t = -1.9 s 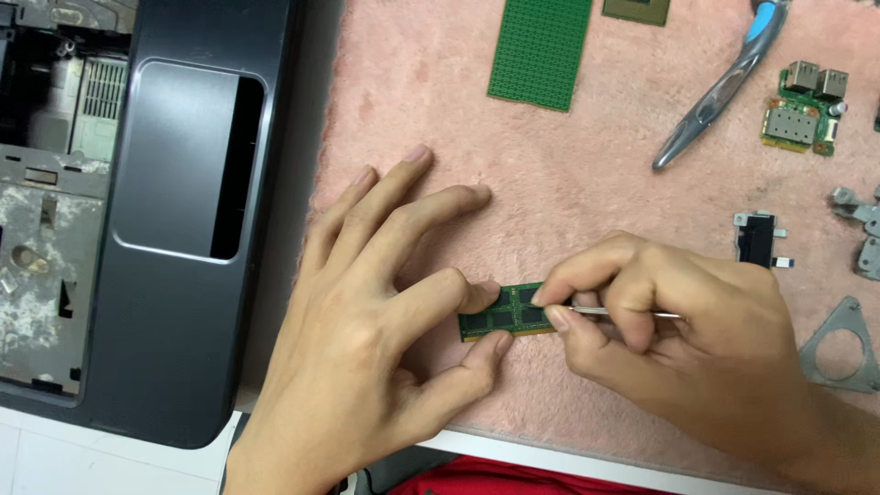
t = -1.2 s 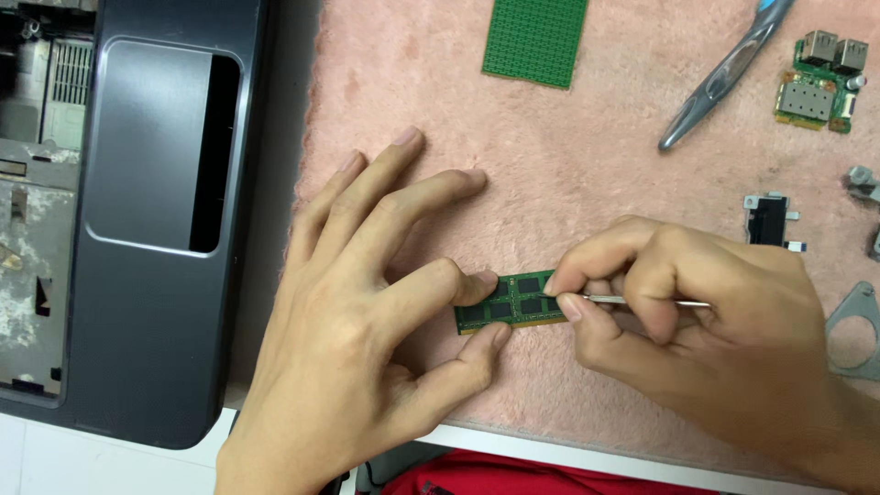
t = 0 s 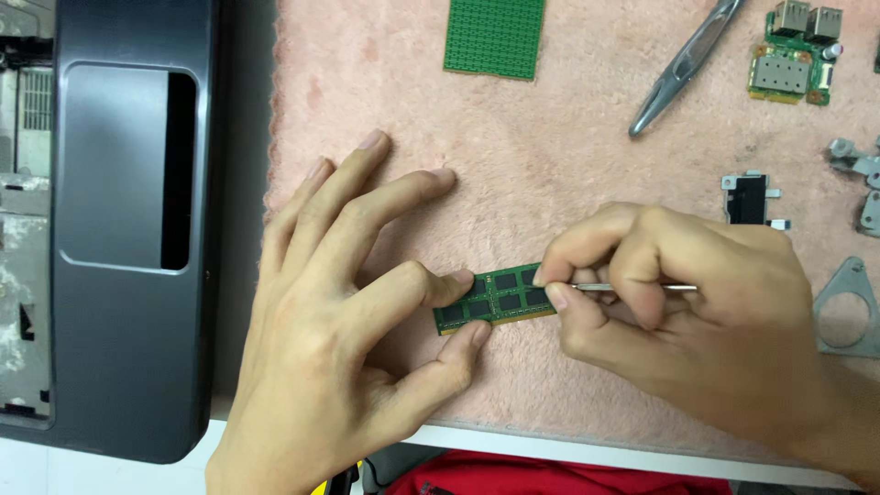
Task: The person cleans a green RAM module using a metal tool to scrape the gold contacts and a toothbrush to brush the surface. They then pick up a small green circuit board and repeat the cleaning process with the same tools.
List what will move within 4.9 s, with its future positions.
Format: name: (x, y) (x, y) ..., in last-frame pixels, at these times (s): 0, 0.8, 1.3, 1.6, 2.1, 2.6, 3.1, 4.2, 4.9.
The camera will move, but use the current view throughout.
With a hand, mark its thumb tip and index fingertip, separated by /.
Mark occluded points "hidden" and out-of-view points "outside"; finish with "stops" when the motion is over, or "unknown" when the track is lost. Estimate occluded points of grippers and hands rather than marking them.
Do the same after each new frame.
green RAM module: (494, 297) (492, 297) (488, 302) (486, 301) (484, 300) (486, 301) (477, 298) (519, 305) (521, 295)
small metal precision screwdriver: (610, 287) (622, 288) (617, 287) (627, 283) (623, 284) (634, 280) (644, 267) (624, 261) (604, 254)
left hand: (483, 331)/(461, 302) (484, 333)/(452, 301) (482, 340)/(453, 306) (477, 344)/(447, 305) (481, 343)/(447, 304) (481, 338)/(449, 303) (506, 348)/(413, 324) (527, 382)/(489, 293) (513, 354)/(505, 299)
right hand: (568, 293)/(662, 325) (567, 293)/(663, 326) (559, 298)/(659, 319) (568, 293)/(670, 319) (563, 291)/(663, 319) (574, 289)/(673, 310) (586, 270)/(696, 302) (568, 262)/(665, 299) (552, 260)/(646, 294)

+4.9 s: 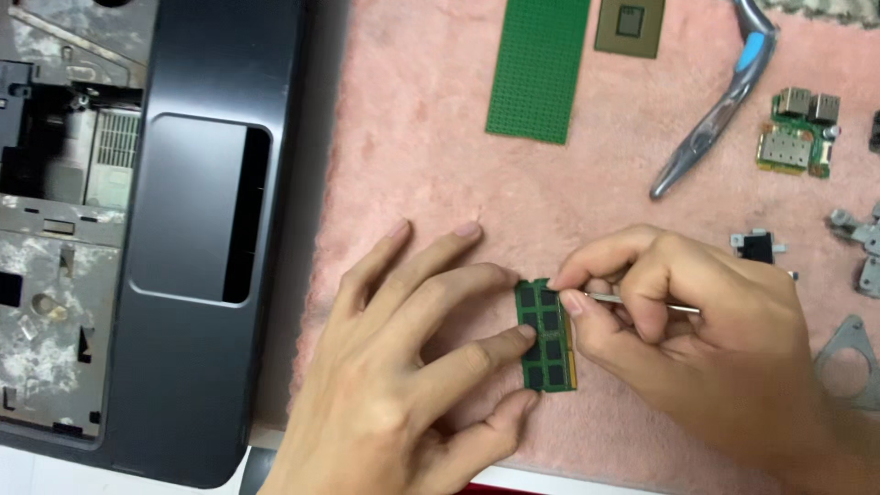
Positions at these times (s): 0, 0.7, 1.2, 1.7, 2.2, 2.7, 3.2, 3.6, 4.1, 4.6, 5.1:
green RAM module: (546, 336) (548, 338) (549, 335) (547, 335) (547, 340) (548, 362) stops
small metal precision screwdriver: (620, 300) (619, 309) (619, 329) (626, 337) (634, 302) (675, 254) (678, 246) (641, 252) (626, 258) stops
left hand: (539, 392)/(530, 339) (544, 401)/(532, 346) (541, 398)/(529, 343) (539, 395)/(527, 340) (531, 393)/(531, 347) (483, 397)/(546, 355) (540, 421)/(545, 358) (541, 426)/(547, 359) (542, 420)/(544, 362) stops
right hand: (570, 302)/(661, 339) (572, 314)/(667, 350) (564, 334)/(669, 368) (569, 345)/(672, 372) (581, 298)/(677, 346) (629, 280)/(711, 220) (633, 285)/(678, 182) (604, 292)/(665, 150) (588, 304)/(643, 169) (590, 305)/(635, 142) (589, 304)/(629, 147)

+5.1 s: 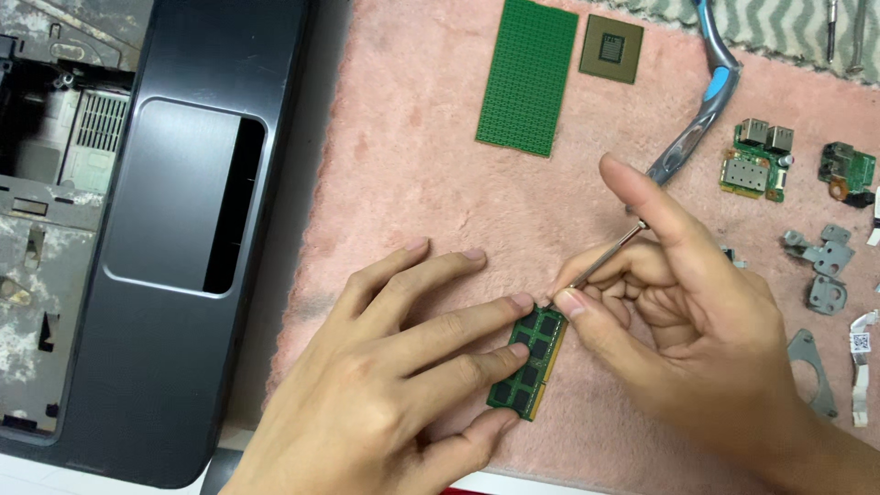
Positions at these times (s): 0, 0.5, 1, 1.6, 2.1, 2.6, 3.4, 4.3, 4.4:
small metal precision screwdriver: (595, 265) (593, 268) (594, 269) (591, 275) (596, 274) (590, 281) stops
right hand: (566, 309)/(607, 163) (561, 311)/(599, 173) (565, 317)/(596, 178) (561, 320)/(591, 191) (563, 313)/(599, 189) (557, 317)/(587, 204) (555, 319)/(584, 206) stops

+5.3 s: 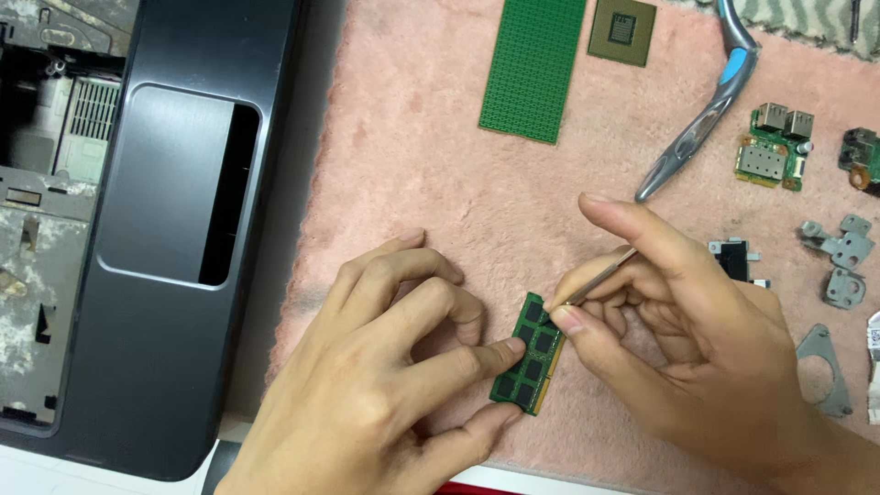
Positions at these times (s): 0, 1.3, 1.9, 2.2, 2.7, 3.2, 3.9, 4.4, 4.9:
green RAM module: (528, 353) (529, 354) (526, 354) (526, 354) (525, 354) (531, 361) (531, 378) (534, 382) (508, 366)
small metal precision screwdriver: (594, 281) (592, 288) (590, 292) (591, 292) (588, 294) (583, 291) (575, 280) (591, 260) (672, 227)
left hand: (528, 417)/(516, 359) (529, 419)/(517, 355) (527, 418)/(518, 358) (529, 418)/(517, 360) (526, 417)/(519, 356) (489, 428)/(535, 324) (485, 434)/(481, 368) (482, 438)/(478, 375) (533, 405)/(522, 318)
right hand: (564, 320)/(589, 206) (560, 328)/(582, 216) (559, 332)/(581, 220) (559, 331)/(581, 221) (557, 335)/(577, 224) (555, 337)/(569, 222) (548, 326)/(554, 209) (557, 306)/(572, 179) (629, 254)/(676, 194)

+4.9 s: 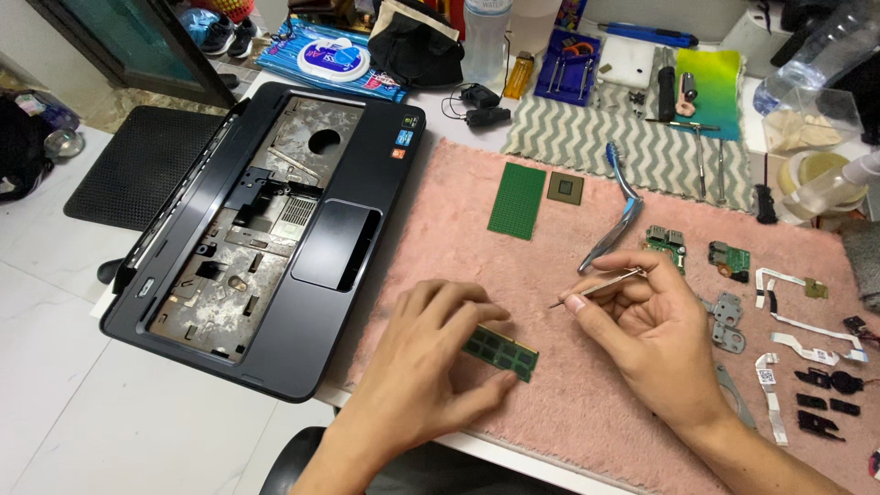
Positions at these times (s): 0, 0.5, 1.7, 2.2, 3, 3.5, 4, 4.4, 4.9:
green RAM module: (499, 352) (478, 338) (492, 335) stops
small metal precision screwdriver: (598, 287) (590, 296) (546, 345) (547, 352) (548, 353) (547, 352) (541, 358) (533, 375) (532, 380)
left hand: (514, 380)/(507, 322) (478, 360)/(499, 296) (477, 372)/(482, 343) (480, 367)/(483, 344) (483, 367)/(483, 347) (484, 367)/(482, 351) (483, 368)/(485, 347) (483, 367)/(480, 347) (480, 368)/(478, 350)
right hand: (576, 304)/(597, 269) (568, 316)/(587, 282) (522, 351)/(549, 349) (518, 355)/(544, 358) (519, 359)/(543, 355) (515, 361)/(539, 357) (514, 368)/(541, 364) (514, 386)/(536, 378) (513, 393)/(537, 389)

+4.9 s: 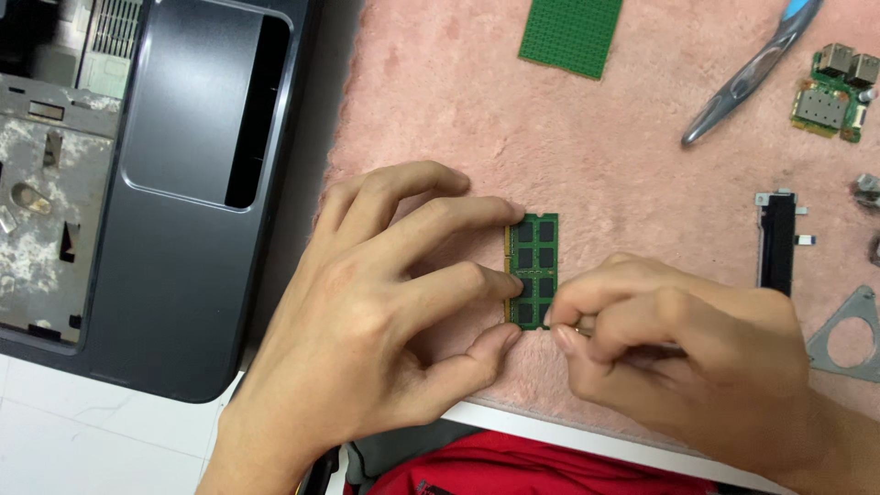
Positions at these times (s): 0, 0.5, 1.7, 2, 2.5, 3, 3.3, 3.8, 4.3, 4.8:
small metal precision screwdriver: (586, 330) (666, 271) (612, 309) (611, 311) (612, 307) (611, 308) (614, 303) (606, 304) stops
left hand: (507, 329)/(502, 295) (512, 330)/(511, 294) (509, 334)/(530, 290) (510, 328)/(520, 296) (516, 328)/(525, 293) (517, 330)/(527, 295) (519, 328)/(517, 298) (523, 331)/(527, 291) (522, 335)/(525, 294) (515, 331)/(521, 298)
right hand: (552, 344)/(597, 351) (609, 302)/(658, 284) (568, 346)/(621, 333) (563, 343)/(618, 340) (563, 339)/(623, 335) (567, 338)/(624, 332) (572, 338)/(630, 326) (570, 340)/(611, 323) (572, 341)/(615, 325) (565, 334)/(621, 320)

